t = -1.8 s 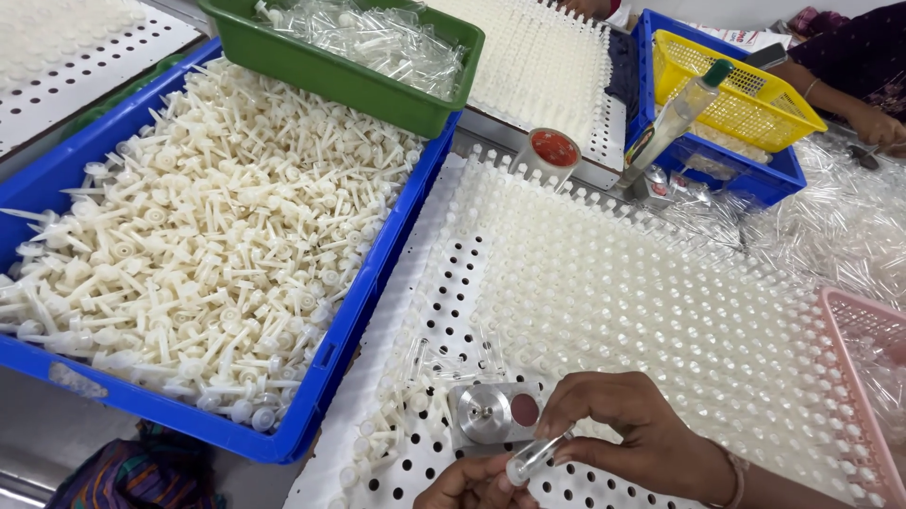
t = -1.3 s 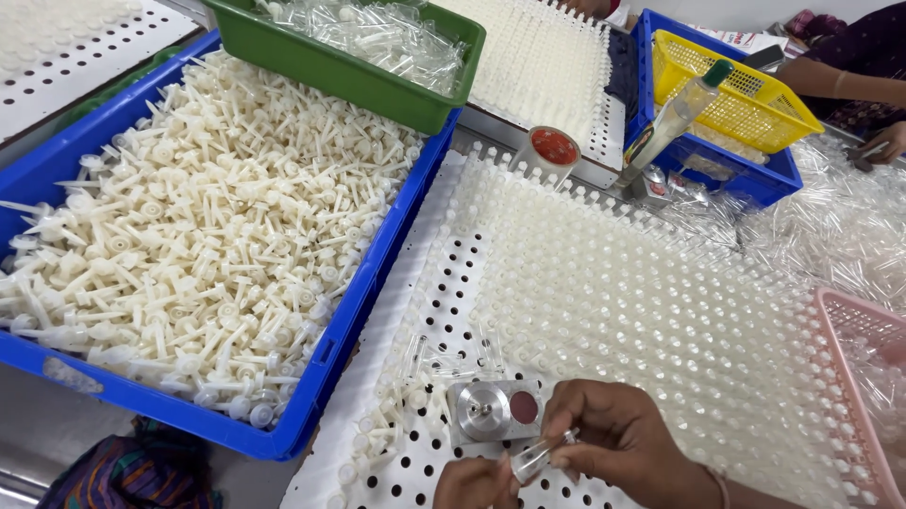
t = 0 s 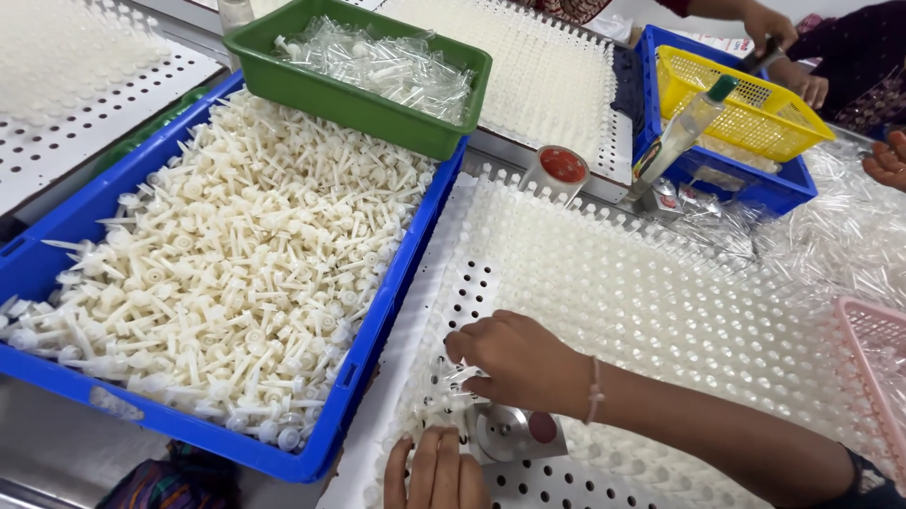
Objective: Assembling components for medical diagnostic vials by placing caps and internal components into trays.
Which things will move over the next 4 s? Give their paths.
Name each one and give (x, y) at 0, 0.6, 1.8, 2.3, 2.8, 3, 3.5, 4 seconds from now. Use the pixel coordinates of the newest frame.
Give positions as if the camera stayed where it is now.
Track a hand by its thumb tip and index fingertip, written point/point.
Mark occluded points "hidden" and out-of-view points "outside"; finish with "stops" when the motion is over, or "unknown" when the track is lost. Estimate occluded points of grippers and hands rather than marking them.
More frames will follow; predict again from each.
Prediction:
clear plastic vial: (462, 375) (515, 483) (566, 408) (554, 417) (555, 421) (563, 452) (569, 470) (571, 467)
white stemmed cap: hidden hidden outside (493, 503) (519, 488) (532, 482) (545, 486) (546, 481)
left hand: (470, 463)/(457, 464) (500, 485)/(487, 462) (485, 503)/outside unknown
right hand: (468, 393)/(463, 363) (534, 499)/(518, 472) (570, 422)/(562, 397) (554, 440)/(553, 411) (551, 451)/(549, 418) (567, 471)/(571, 436) (573, 478)/(584, 455) (577, 482)/(588, 455)

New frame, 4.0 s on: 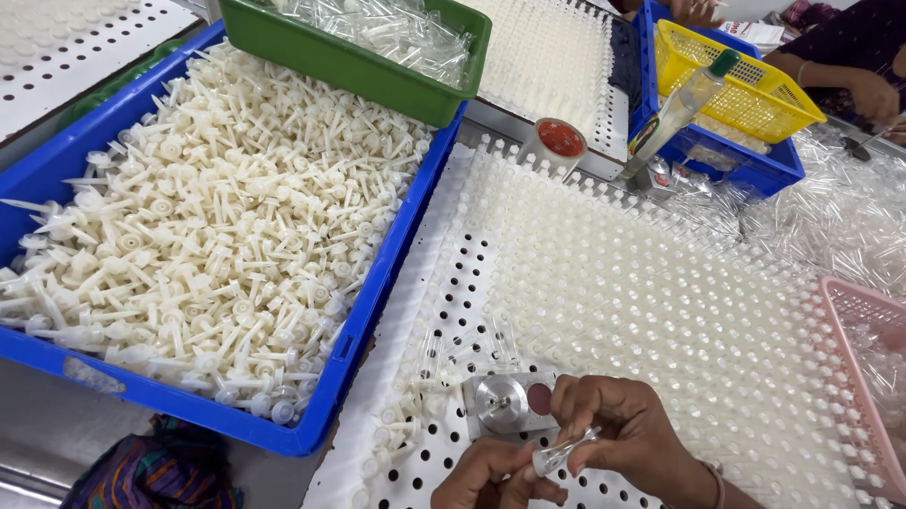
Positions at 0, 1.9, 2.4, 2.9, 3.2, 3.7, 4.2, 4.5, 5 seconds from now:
clear plastic vial: hidden hidden (562, 385) (545, 392) (548, 398) (563, 445) (537, 420) (514, 230) (499, 221)
white stemmed cap: hidden hidden hidden (509, 480) (511, 468) (533, 459) (513, 434) (518, 223) (501, 214)
right hand: (572, 464)/(584, 438) (469, 349)/(460, 335) (569, 401)/(557, 374) (553, 409)/(541, 388) (557, 417)/(543, 397) (577, 459)/(579, 434) (546, 421)/(546, 396) (507, 239)/(512, 219) (492, 230)/(504, 215)

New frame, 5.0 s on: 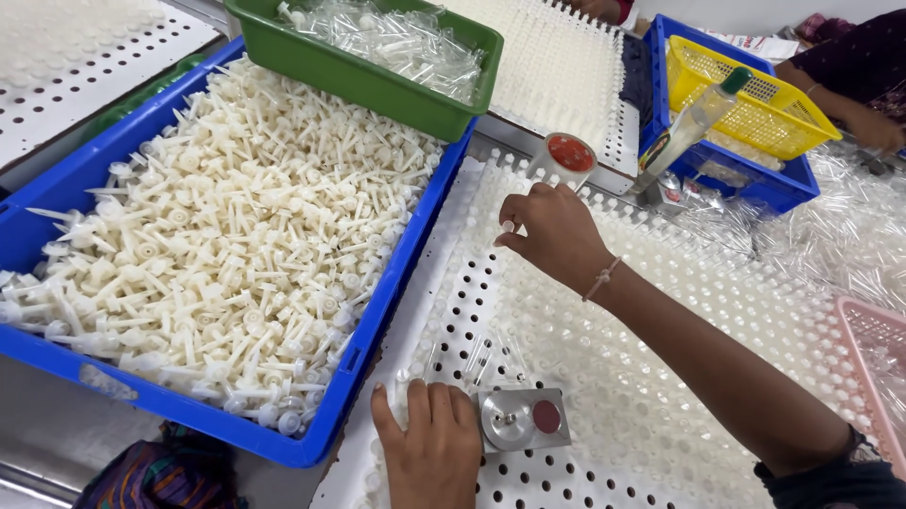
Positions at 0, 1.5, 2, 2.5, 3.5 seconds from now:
clear plastic vial: hidden (552, 393) (540, 403) (562, 450) (497, 250)
white stemmed cap: hidden hidden (521, 492) (535, 468) (499, 242)
right hand: (499, 242)/(510, 228) (562, 406)/(547, 388) (552, 420)/(540, 409) (574, 458)/(571, 437) (490, 258)/(490, 239)

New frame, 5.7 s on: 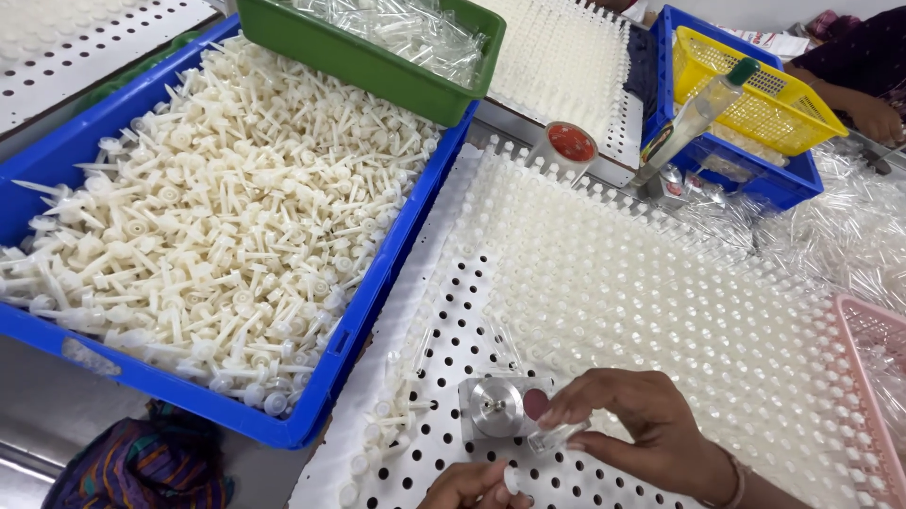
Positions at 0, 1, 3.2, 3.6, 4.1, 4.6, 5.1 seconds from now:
clear plastic vial: (558, 433) (555, 380) hidden hidden hidden hidden hidden
white stemmed cap: (512, 479) (534, 386) hidden hidden hidden hidden hidden
clear plastic vial: hidden hidden (540, 401) (554, 439) (557, 457) (508, 295) hidden
white stemmed cap: hidden hidden hidden (523, 475) (530, 465) (496, 296) hidden
right hand: (569, 443)/(561, 420) (552, 388)/(542, 367) (547, 410)/(530, 396) (561, 455)/(555, 419) (566, 478)/(562, 446) (505, 305)/(508, 287) (471, 295)/(483, 270)

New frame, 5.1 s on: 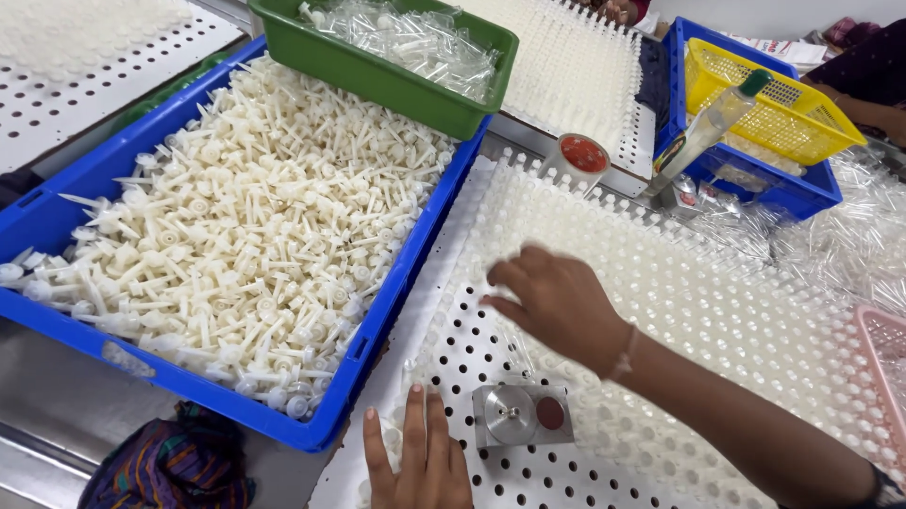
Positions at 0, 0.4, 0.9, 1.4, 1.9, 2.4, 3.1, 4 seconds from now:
clear plastic vial: hidden hidden (540, 376) (549, 406) (565, 440) (547, 458) (508, 268) hidden
white stemmed cap: hidden hidden hidden hidden (530, 468) (521, 469) (513, 261) hidden
left hand: (441, 434)/(432, 448) (517, 493)/(497, 463) unknown
right hand: (480, 301)/(492, 276) (529, 382)/(507, 343) (556, 391)/(537, 379) (550, 417)/(538, 400) (572, 455)/(567, 425) (562, 475)/(567, 452) (496, 281)/(507, 258) (512, 388)/(509, 350)

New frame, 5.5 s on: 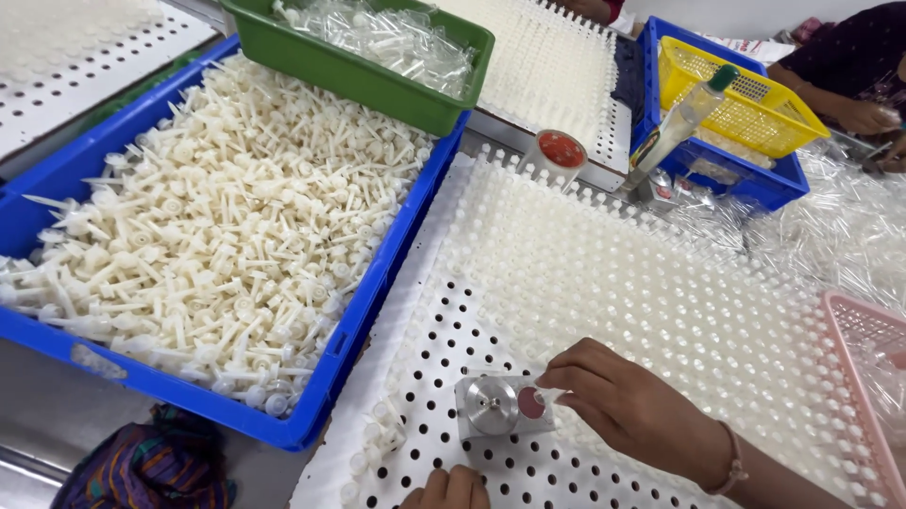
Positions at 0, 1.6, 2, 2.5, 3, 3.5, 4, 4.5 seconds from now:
clear plastic vial: (552, 396) (545, 427) (475, 275) hidden hidden hidden hidden hidden
white stemmed cap: hidden (521, 443) (478, 268) hidden hidden hidden hidden hidden
clear plastic vial: hidden hidden hidden hidden (454, 350) (528, 351) (548, 387) (537, 392)
right hand: (564, 407)/(543, 385) (549, 427)/(553, 411) (467, 286)/(471, 265) (476, 365)/(475, 342) (457, 366)/(443, 354) (531, 368)/(517, 362) (557, 404)/(540, 382) (545, 413)/(536, 390)

